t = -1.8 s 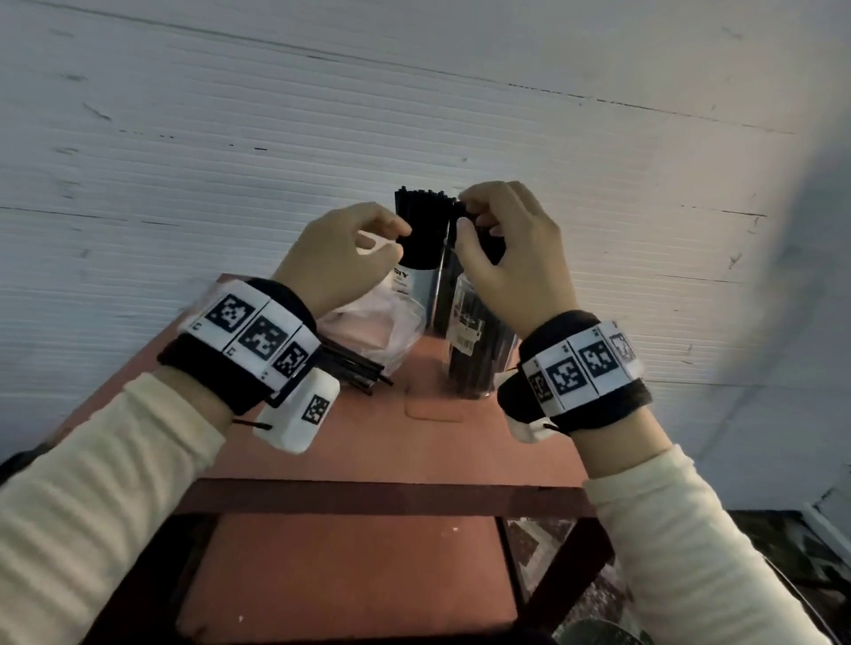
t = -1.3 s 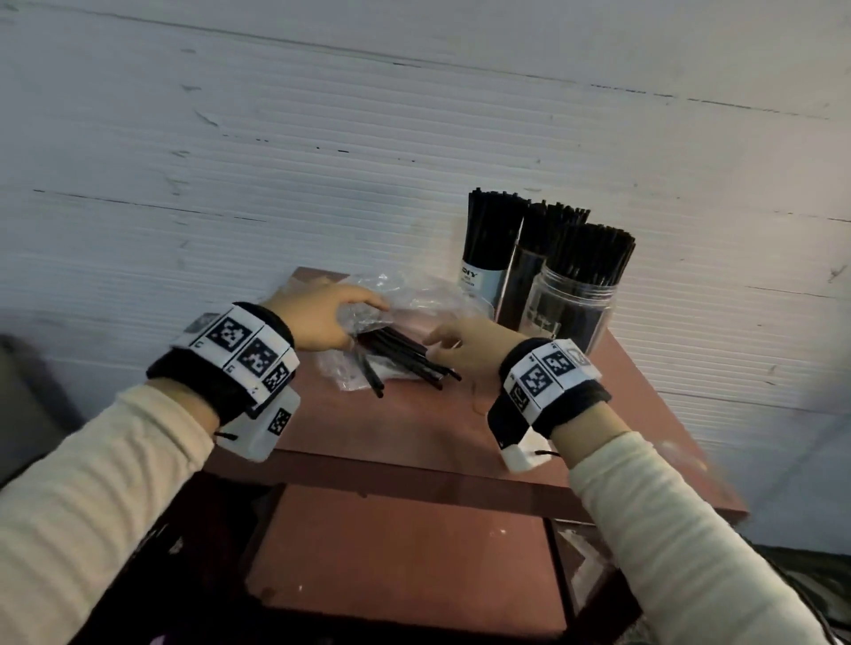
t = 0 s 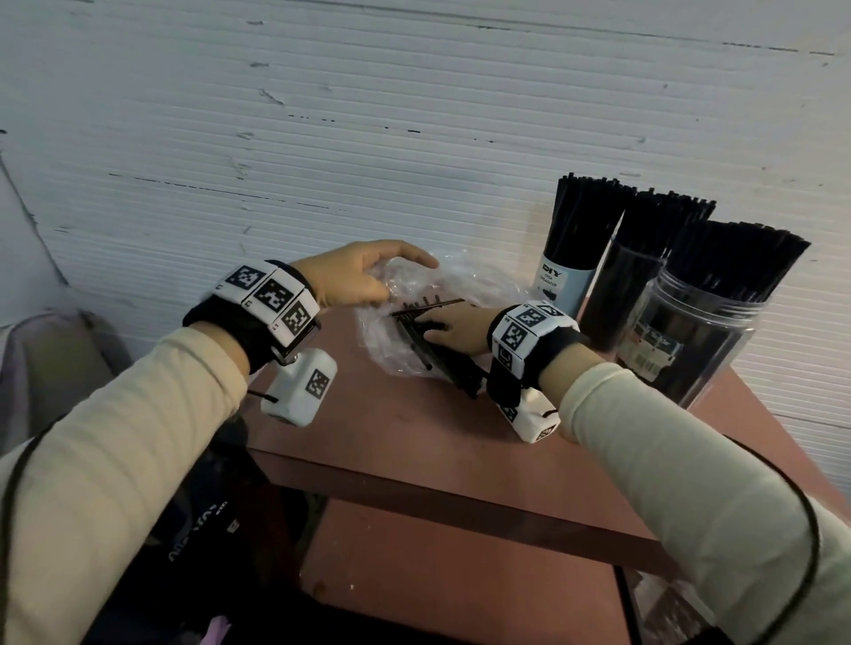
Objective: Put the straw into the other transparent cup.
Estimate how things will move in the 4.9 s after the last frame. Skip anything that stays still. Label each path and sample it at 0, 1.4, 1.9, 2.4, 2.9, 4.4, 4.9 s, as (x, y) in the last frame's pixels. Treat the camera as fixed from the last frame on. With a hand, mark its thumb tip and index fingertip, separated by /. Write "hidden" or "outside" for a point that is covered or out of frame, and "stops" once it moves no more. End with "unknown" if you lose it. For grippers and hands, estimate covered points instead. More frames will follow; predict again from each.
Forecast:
clear plastic bag: (432, 306) (435, 312) (460, 322) (483, 323) (476, 328) (476, 341) (479, 324)
bundle of black straws: (441, 351) (461, 347) (497, 383) (533, 407) (524, 405) (485, 400) (513, 352)
pair of black bendy straws: hidden hidden (466, 320) (490, 326) (481, 324) (450, 333) hidden
left hand: (383, 302)/(439, 271) (411, 270)/(412, 253) (452, 272)/(454, 287) (435, 286)/(482, 239) (456, 286)/(468, 260) (440, 320)/(498, 274) (441, 283)/(455, 242)
right hand: (426, 334)/(421, 323) (499, 304)/(492, 300) (534, 357)/(514, 275) (555, 354)/(533, 260) (536, 349)/(515, 279) (471, 403)/(441, 372) (514, 364)/(482, 356)

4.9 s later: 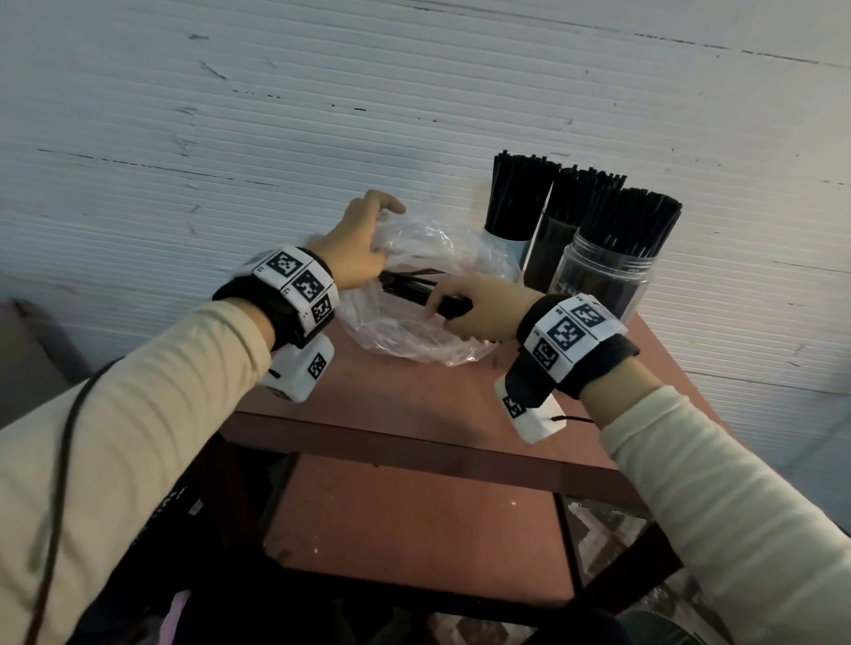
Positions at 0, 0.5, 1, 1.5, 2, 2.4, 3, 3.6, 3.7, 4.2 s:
clear plastic bag: (423, 290) (433, 290) (411, 264) stops
bundle of black straws: (436, 298) (502, 315) (569, 280) (532, 319) (578, 287) (629, 280) (767, 113) (744, 112) (745, 116) (746, 127)
clear labeled jar of straws: (601, 283) (601, 283) (601, 283) (601, 283) (601, 283) (601, 283) (603, 312) stops
left hand: (385, 251)/(397, 213) (433, 267)/(443, 207) (548, 294)/(527, 301) (566, 346)/(555, 354) (623, 316)/(568, 352) (663, 328)/(637, 333) (646, 278)/(629, 221) (660, 245)/(635, 224) (661, 245)/(634, 221) (641, 253)/(638, 239)
right hand: (451, 322)/(423, 316) (529, 343)/(493, 337) (573, 277)/(544, 248) (538, 249)/(518, 226) (571, 258)/(644, 143) (589, 261)/(596, 271) (730, 97)/(735, 118) (696, 106)/(707, 127) (699, 108)/(707, 131) (698, 118)/(707, 138)

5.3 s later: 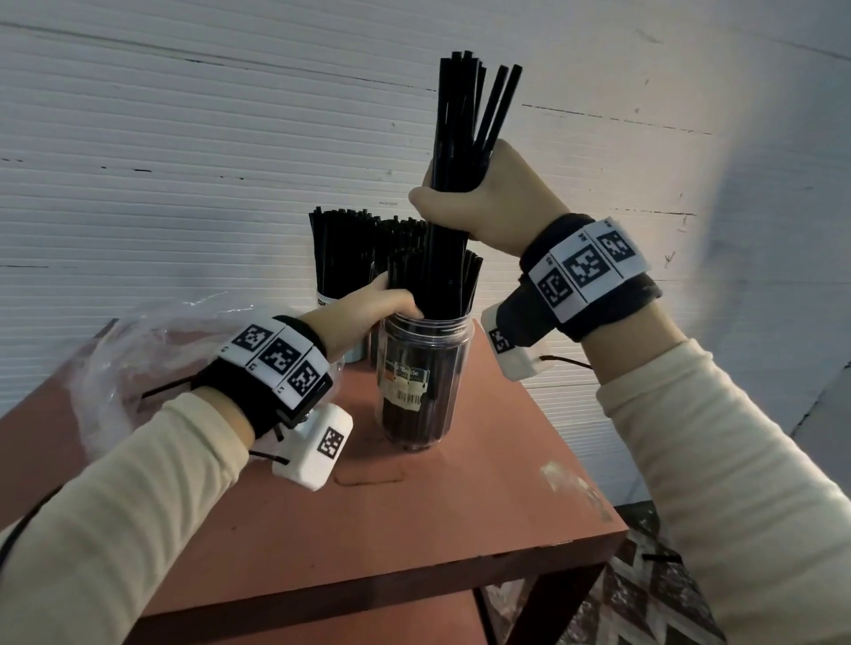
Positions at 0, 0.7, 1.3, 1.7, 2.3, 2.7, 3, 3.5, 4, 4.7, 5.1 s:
clear plastic bag: (166, 359) (166, 359) (166, 359) (166, 359) (166, 359) (166, 359) (166, 359) (166, 359) (272, 378) (216, 401) (190, 337)
bundle of black straws: (455, 193) (449, 197) (455, 237) (448, 242) (438, 296) (434, 326) (432, 329) (419, 329) hidden hidden hidden
pair of black bendy straws: (175, 386) (175, 386) (175, 386) (175, 386) (175, 386) (175, 386) (175, 386) (175, 386) (239, 410) (238, 400) (204, 344)
clear labeled jar of straws: (423, 379) (421, 384) (420, 386) (419, 388) (419, 399) (422, 415) (420, 419) (413, 419) (315, 442) stops
left hand: (427, 314)/(435, 296) (451, 306)/(432, 290) (441, 347)/(421, 287) (447, 343)/(422, 292) (452, 342)/(419, 291) (451, 338)/(421, 292) (451, 339)/(416, 291) (445, 335)/(409, 284) (304, 269)/(324, 245) (159, 349)/(207, 336) (114, 277)/(130, 253)
right hand: (415, 193)/(438, 208) (411, 189)/(439, 211) (407, 222)/(441, 244) (443, 143)/(457, 85) (436, 219)/(433, 180) (427, 276)/(426, 242) (429, 276)/(428, 238) (415, 273)/(414, 243) (336, 261)/(335, 224) (268, 409)/(271, 387) (277, 357)/(233, 275)

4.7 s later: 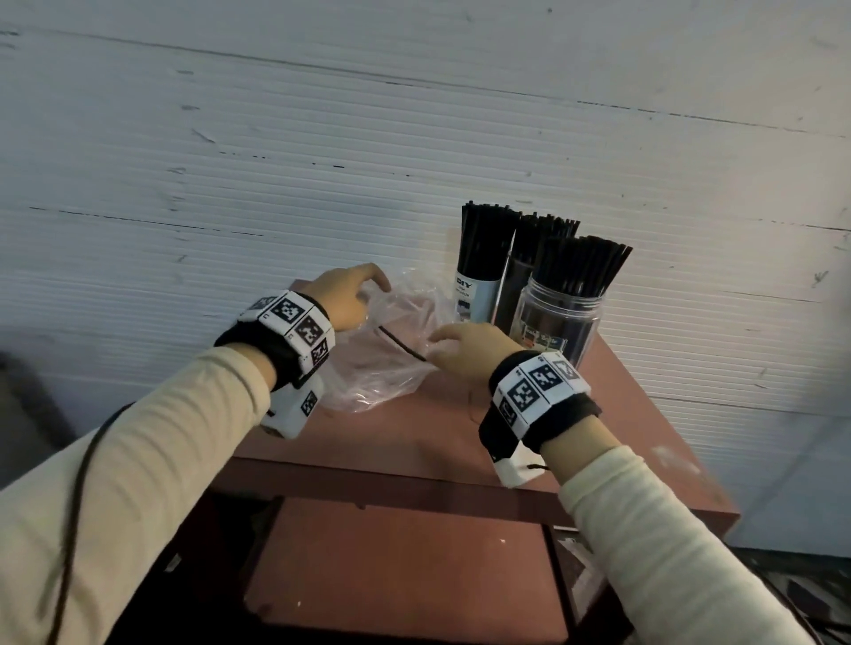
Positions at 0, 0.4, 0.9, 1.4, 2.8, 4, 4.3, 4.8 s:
clear plastic bag: (386, 343) (388, 290) (403, 301) (413, 297) (409, 297) (397, 302) (397, 304) (404, 322)
pair of black bendy straws: (403, 344) (400, 295) (411, 308) (415, 305) (399, 301) (418, 284) (428, 268) (453, 272)
left hand: (359, 297)/(390, 292) (352, 240)/(362, 224) (356, 255)/(368, 245) (392, 238)/(388, 236) (378, 264)/(381, 211) (362, 279)/(372, 220) (366, 274)/(366, 220) (389, 281)/(383, 241)
right hand: (429, 352)/(427, 339) (449, 310)/(429, 245) (476, 287)/(431, 264) (458, 295)/(472, 211) (394, 307)/(389, 292) (418, 301)/(407, 274) (437, 279)/(437, 270) (484, 259)/(470, 248)

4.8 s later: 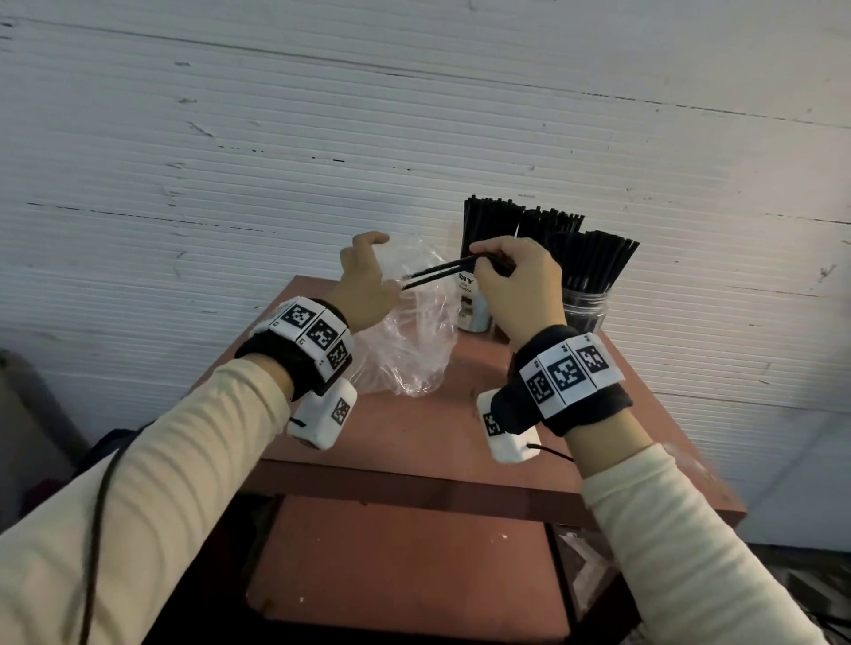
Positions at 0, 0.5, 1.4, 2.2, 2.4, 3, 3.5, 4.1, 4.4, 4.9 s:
clear plastic bag: (406, 319) (413, 330) (378, 307) stops
pair of black bendy straws: (455, 267) (505, 263) (613, 238) (674, 176) (661, 173) (651, 176) (632, 182) (637, 201) (638, 213) (611, 211)
clear labeled jar of straws: (580, 317) (580, 317) (580, 317) (607, 341) (604, 341) (584, 344) (586, 346) (583, 349) (581, 349) (571, 351)
left hand: (390, 277)/(384, 236) (425, 278)/(426, 227) (592, 326)/(590, 324) (613, 281)/(590, 255) (613, 286)/(584, 250) (578, 295)/(569, 256) (610, 290)/(569, 257) (585, 292)/(568, 257) (584, 293)/(567, 255) (585, 295)/(555, 255)
right hand: (487, 255)/(473, 243) (525, 249)/(524, 242) (578, 265)/(574, 277) (640, 192)/(648, 201) (631, 193)/(635, 202) (622, 200)/(624, 208) (603, 203)/(602, 210) (605, 223)/(612, 226) (600, 235)/(622, 229) (611, 211)/(614, 219)

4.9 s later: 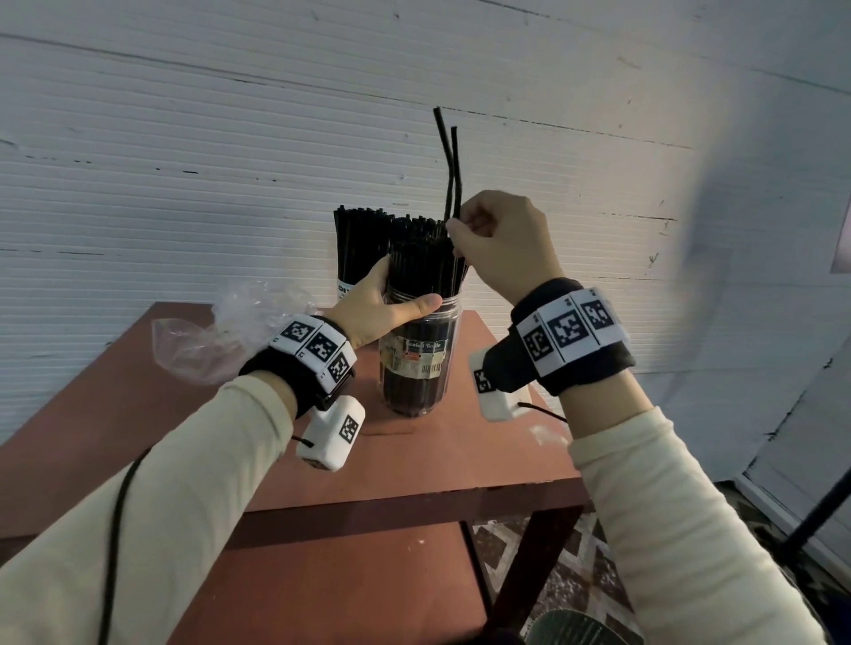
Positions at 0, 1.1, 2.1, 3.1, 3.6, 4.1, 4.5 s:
pair of black bendy straws: (452, 217) (452, 227) (450, 221) (451, 263) (452, 277) hidden hidden
left hand: (444, 297)/(419, 261) (444, 296)/(418, 259) (434, 310)/(411, 261) (418, 318)/(392, 261) (423, 319)/(396, 263) (425, 318)/(399, 266) (421, 315)/(397, 282)
right hand: (452, 217)/(456, 224) (454, 240)/(456, 247) (447, 243)/(448, 249) (446, 266)/(447, 279) (445, 273)/(446, 285) (454, 251)/(438, 227) (431, 258)/(466, 201)

